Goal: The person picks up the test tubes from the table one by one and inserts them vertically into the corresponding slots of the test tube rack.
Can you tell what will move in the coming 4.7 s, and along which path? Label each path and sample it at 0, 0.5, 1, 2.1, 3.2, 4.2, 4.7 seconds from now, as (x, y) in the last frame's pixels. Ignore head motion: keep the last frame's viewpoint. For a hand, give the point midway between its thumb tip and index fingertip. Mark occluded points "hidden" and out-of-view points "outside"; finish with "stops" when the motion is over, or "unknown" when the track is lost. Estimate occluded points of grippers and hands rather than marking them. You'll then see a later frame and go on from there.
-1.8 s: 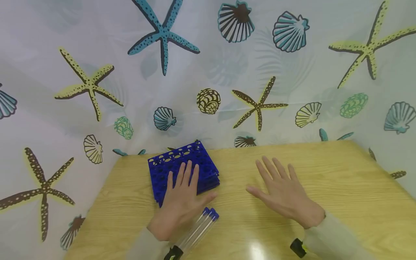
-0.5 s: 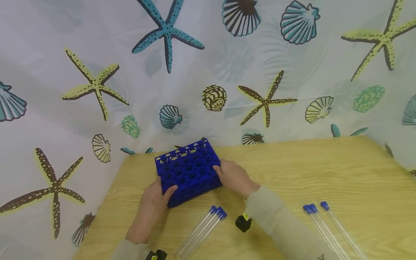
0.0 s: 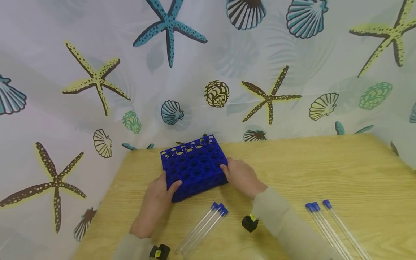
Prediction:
blue test tube rack: (194, 168) (208, 166) (221, 166) (247, 166) (261, 167) stops
left hand: (174, 174) (187, 171) (198, 169) (222, 166) (234, 167) (236, 177) (237, 181)
right hand: (224, 166) (239, 165) (250, 167) (277, 170) (292, 172) stops

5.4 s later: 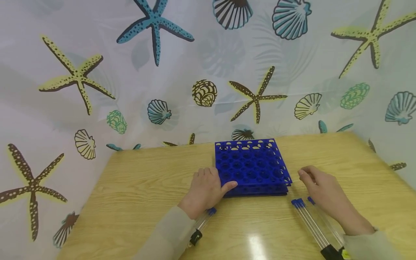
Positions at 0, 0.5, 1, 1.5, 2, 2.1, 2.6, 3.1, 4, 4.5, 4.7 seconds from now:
clear test tube with blue cap: (330, 227) (330, 227) (330, 227) (332, 227) (326, 216) (326, 213) (317, 197) (308, 183) (297, 160) (290, 164) (289, 166)
right hand: (294, 170) (311, 194) (315, 212) (317, 211) (313, 200) (311, 197) (305, 180) (301, 168) (294, 154) (288, 158) (287, 160)

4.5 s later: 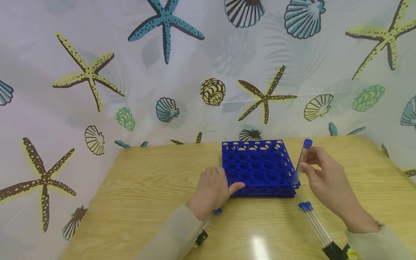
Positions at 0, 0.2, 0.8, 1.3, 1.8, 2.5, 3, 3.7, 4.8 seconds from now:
clear test tube with blue cap: (300, 166) (298, 168) (296, 173) stops
right hand: (297, 159) (296, 162) (293, 168) (294, 170) (297, 175) (312, 196) (313, 216) (316, 220) (319, 214)

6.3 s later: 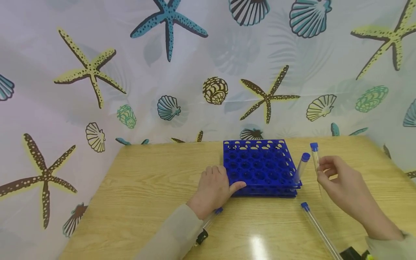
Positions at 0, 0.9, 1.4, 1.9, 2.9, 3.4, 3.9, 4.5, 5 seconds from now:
clear test tube with blue cap: (318, 174) (306, 149) (301, 152) (297, 157) (295, 163) stops
right hand: (312, 165) (305, 145) (300, 149) (298, 154) (295, 160) (296, 161) (308, 176) (312, 202) (308, 218)

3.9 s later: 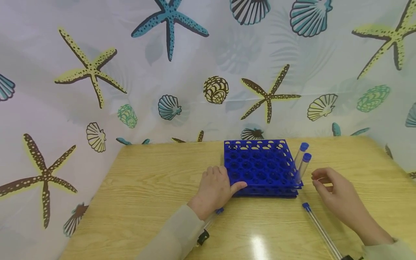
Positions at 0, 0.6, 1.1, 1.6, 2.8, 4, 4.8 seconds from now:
clear test tube with blue cap: (324, 234) (324, 234) (325, 234) (326, 234) (326, 205) (313, 163) (302, 142)
right hand: (309, 175) (313, 202) (309, 218) (312, 220) (315, 188) (310, 153) (305, 136)

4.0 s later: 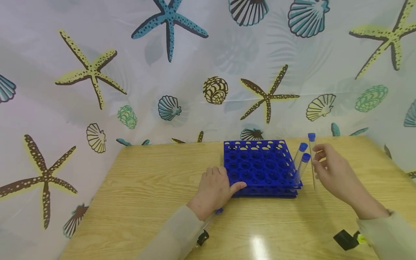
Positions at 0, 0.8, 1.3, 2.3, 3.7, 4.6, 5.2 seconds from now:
clear test tube with blue cap: (313, 162) (301, 142) (297, 144) (290, 152) stops
right hand: (309, 153) (304, 136) (296, 141) (290, 150) (297, 168) (288, 170) (286, 168)

